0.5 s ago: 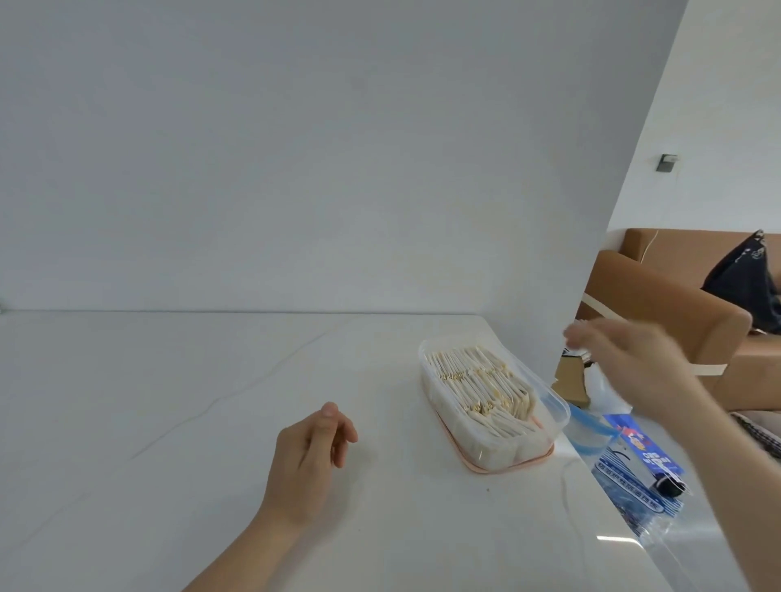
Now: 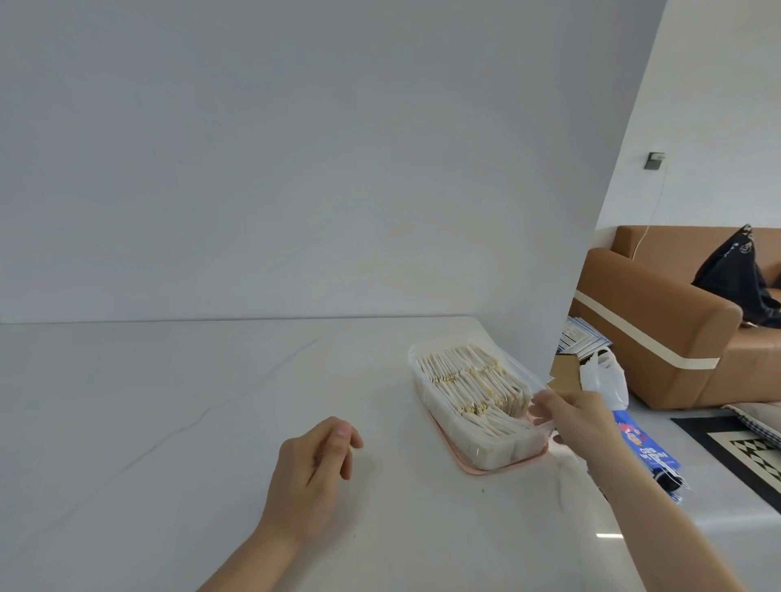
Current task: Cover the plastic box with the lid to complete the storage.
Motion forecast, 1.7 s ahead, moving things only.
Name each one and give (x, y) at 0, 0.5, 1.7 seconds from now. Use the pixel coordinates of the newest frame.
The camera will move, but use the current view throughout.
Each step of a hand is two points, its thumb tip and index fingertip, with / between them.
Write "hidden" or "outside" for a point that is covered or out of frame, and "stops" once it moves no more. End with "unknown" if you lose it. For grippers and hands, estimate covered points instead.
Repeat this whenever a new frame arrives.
clear plastic box of cotton swabs: (480, 402) (414, 448) (360, 431)
pink plastic lid: (481, 428) (481, 428) (468, 319)
left hand: (341, 427)/(358, 442) (404, 480)/(365, 471) (296, 407)/(290, 363)
right hand: (540, 392)/(530, 407) (448, 378)/(446, 393) (497, 365)/(493, 341)

